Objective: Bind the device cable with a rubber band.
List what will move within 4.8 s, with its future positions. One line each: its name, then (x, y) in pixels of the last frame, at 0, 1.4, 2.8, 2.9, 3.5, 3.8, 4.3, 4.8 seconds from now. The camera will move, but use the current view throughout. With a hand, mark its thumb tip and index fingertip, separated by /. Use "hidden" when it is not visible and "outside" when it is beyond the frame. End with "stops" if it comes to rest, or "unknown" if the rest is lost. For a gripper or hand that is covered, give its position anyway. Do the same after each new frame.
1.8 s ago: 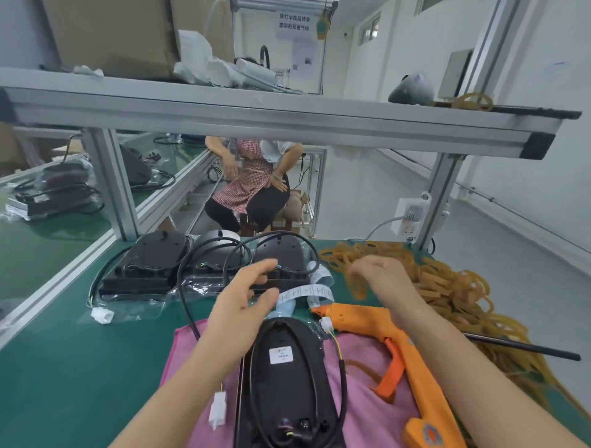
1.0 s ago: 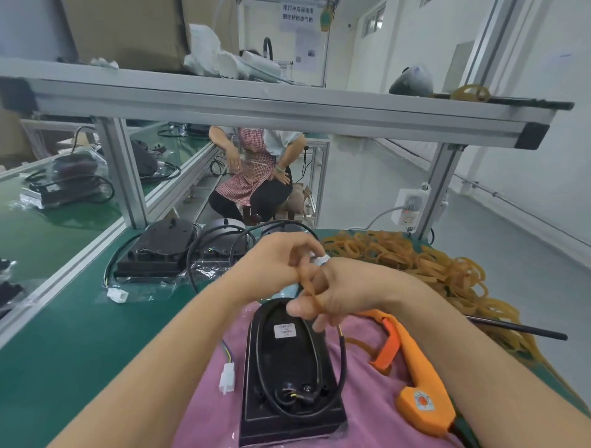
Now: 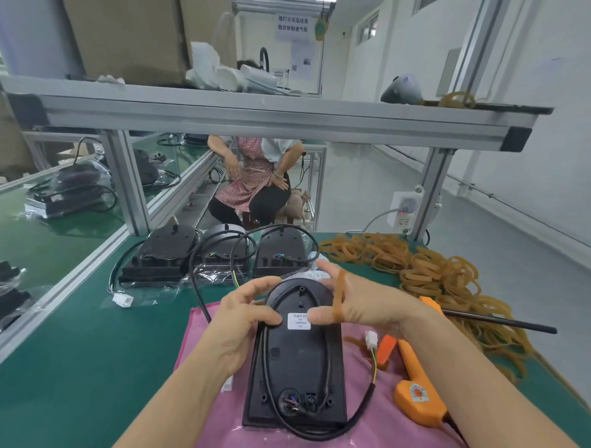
black device with cable: (297, 356) (298, 364) (292, 340) (292, 340) (291, 347) (290, 348) (291, 347) (292, 365)
tan rubber band: (340, 296) (285, 341) (291, 319) stops
tan rubber band: hidden hidden hidden hidden hidden hidden (393, 276) (311, 305)
left hand: (278, 325)/(285, 285) (246, 361)/(245, 351) (286, 352)/(285, 328) (286, 354)/(286, 333) (287, 343)/(279, 323) (283, 343)/(277, 334) (286, 341)/(284, 335) (298, 316)/(321, 315)
right hand: (301, 320)/(310, 265) (300, 330)/(293, 297) (330, 321)/(342, 328) (330, 323)/(342, 335) (420, 264)/(419, 263) (424, 272)/(435, 275) (398, 264)/(388, 277) (313, 296)/(307, 315)

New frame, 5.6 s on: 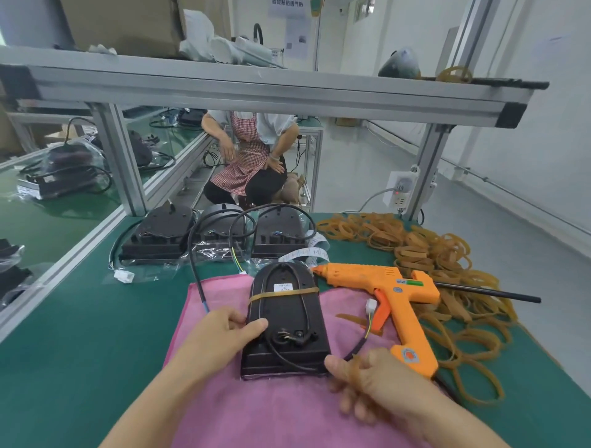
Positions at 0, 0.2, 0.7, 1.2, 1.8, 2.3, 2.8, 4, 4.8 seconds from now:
black device with cable: (287, 319) (287, 320) (290, 321) (289, 282) (279, 258) (278, 262) (299, 252) (315, 268) (296, 295)
tan rubber band: (284, 293) (284, 294) (283, 294) (285, 260) (279, 234) (276, 240) (308, 229) (307, 240) (285, 268)
tan rubber band: (355, 374) (356, 370) (338, 316) (342, 309) (331, 290) (327, 293) (323, 290) (312, 286) (296, 296)
left hand: (266, 320)/(253, 331) (274, 321)/(265, 328) (275, 333)/(275, 334) (271, 305)/(256, 273) (274, 292)/(253, 247) (297, 316)/(269, 253) (293, 303)/(268, 265) (256, 307)/(264, 310) (255, 321)/(259, 312)
right hand: (320, 358)/(331, 389) (321, 355)/(336, 375) (306, 319)/(334, 332) (307, 308)/(298, 307) (297, 273)/(287, 286) (292, 287)/(280, 280) (288, 275)/(286, 287) (344, 300)/(339, 298) (325, 310)/(312, 302)

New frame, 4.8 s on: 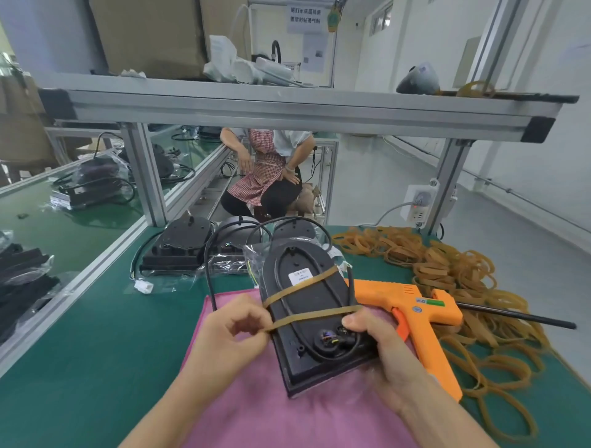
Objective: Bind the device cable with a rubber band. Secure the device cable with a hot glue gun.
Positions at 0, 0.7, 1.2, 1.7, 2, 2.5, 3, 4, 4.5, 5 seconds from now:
black device with cable: (312, 314) (305, 324) (294, 326) (303, 345) (301, 350) (300, 350) (292, 346) (277, 321) stops
tan rubber band: (301, 285) (298, 293) (290, 304) (298, 319) (294, 321) (294, 319) (287, 316) (271, 297) stops
tan rubber band: (312, 315) (308, 328) (299, 338) (303, 351) (307, 349) (307, 347) (299, 344) (271, 321) stops
orange hot glue gun: (412, 307) (412, 307) (412, 307) (412, 307) (412, 307) (410, 307) (432, 289) (391, 269) (379, 278) (376, 279)
left hand: (270, 339)/(274, 330) (303, 352)/(300, 316) (301, 339)/(285, 308) (299, 339)/(291, 323) (296, 337)/(288, 328) (297, 336)/(287, 329) (286, 336)/(280, 325) (271, 307)/(266, 303) stops
right hand: (342, 331)/(329, 321) (335, 288)/(340, 332) (307, 324)/(304, 308) (315, 334)/(307, 327) (367, 314)/(355, 314) (417, 320)/(417, 316) (421, 338)/(408, 323) (387, 291)/(378, 283) (378, 303)/(366, 292) (377, 305)/(363, 294)

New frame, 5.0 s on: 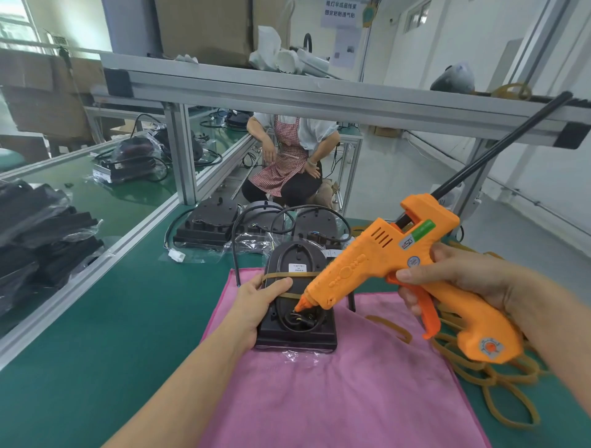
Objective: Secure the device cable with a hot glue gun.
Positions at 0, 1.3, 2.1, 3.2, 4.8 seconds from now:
tan rubber band: (291, 296) (291, 296) (289, 295) (287, 296) (303, 294)

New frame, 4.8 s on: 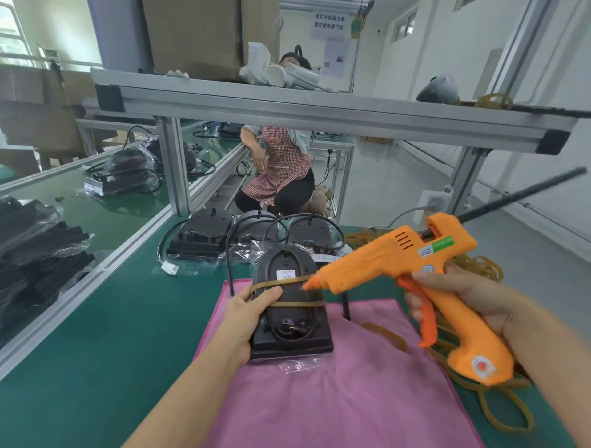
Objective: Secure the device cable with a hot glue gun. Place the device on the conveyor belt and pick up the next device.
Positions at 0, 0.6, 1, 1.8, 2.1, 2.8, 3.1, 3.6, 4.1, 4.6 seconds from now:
black device with cable: (289, 302) (258, 271) (271, 266) (186, 259) (60, 265) outside outside outside stops
tan rubber band: (282, 282) (251, 241) (264, 238) (178, 235) (45, 240) outside outside outside outside hidden
tan rubber band: (296, 304) (267, 268) (280, 267) (187, 262) (65, 265) outside outside outside outside hidden
black device with cable: (201, 234) (201, 234) (201, 234) (201, 234) (201, 234) (201, 234) (201, 234) (201, 234) (201, 234) (188, 215)
left hand: (282, 292)/(278, 286) (243, 262)/(241, 249) (260, 256)/(243, 229) (167, 260)/(159, 238) (29, 267)/outside outside outside outside (185, 237)/(183, 229) (191, 233)/(178, 230)

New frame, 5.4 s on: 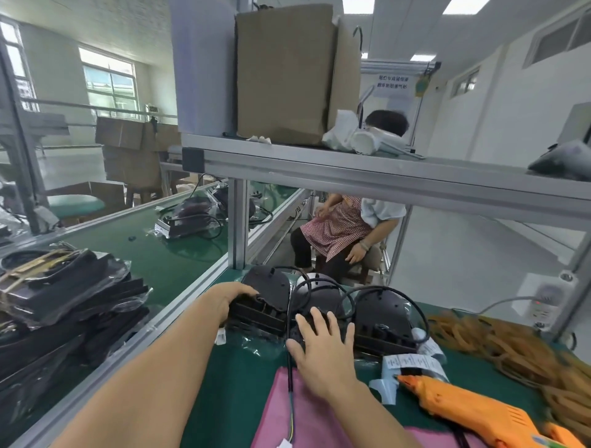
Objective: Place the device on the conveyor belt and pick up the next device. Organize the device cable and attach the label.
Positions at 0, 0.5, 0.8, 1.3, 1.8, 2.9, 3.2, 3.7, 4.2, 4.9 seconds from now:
black device with cable: (262, 298) (207, 268) (288, 327) outside outside outside stops
strip of white labels: (413, 363) (413, 363) (413, 363) (413, 363) (413, 363) (415, 350) (433, 363) (443, 374) (438, 374) (434, 379)
left hand: (260, 300)/(256, 304) (202, 273)/(195, 272) (274, 341)/(280, 340) outside (379, 410)/(347, 426) (416, 367)/(404, 344) (431, 369)/(428, 345) (448, 383)/(454, 382) (448, 383)/(442, 385) (443, 378)/(431, 390)
right hand: (289, 335)/(298, 308) (289, 336)/(300, 306) (337, 298)/(310, 299) (453, 437)/(441, 400) outside (417, 351)/(419, 386) (438, 374)/(437, 381) (449, 383)/(459, 368) (449, 379)/(452, 377) (463, 368)/(462, 372)

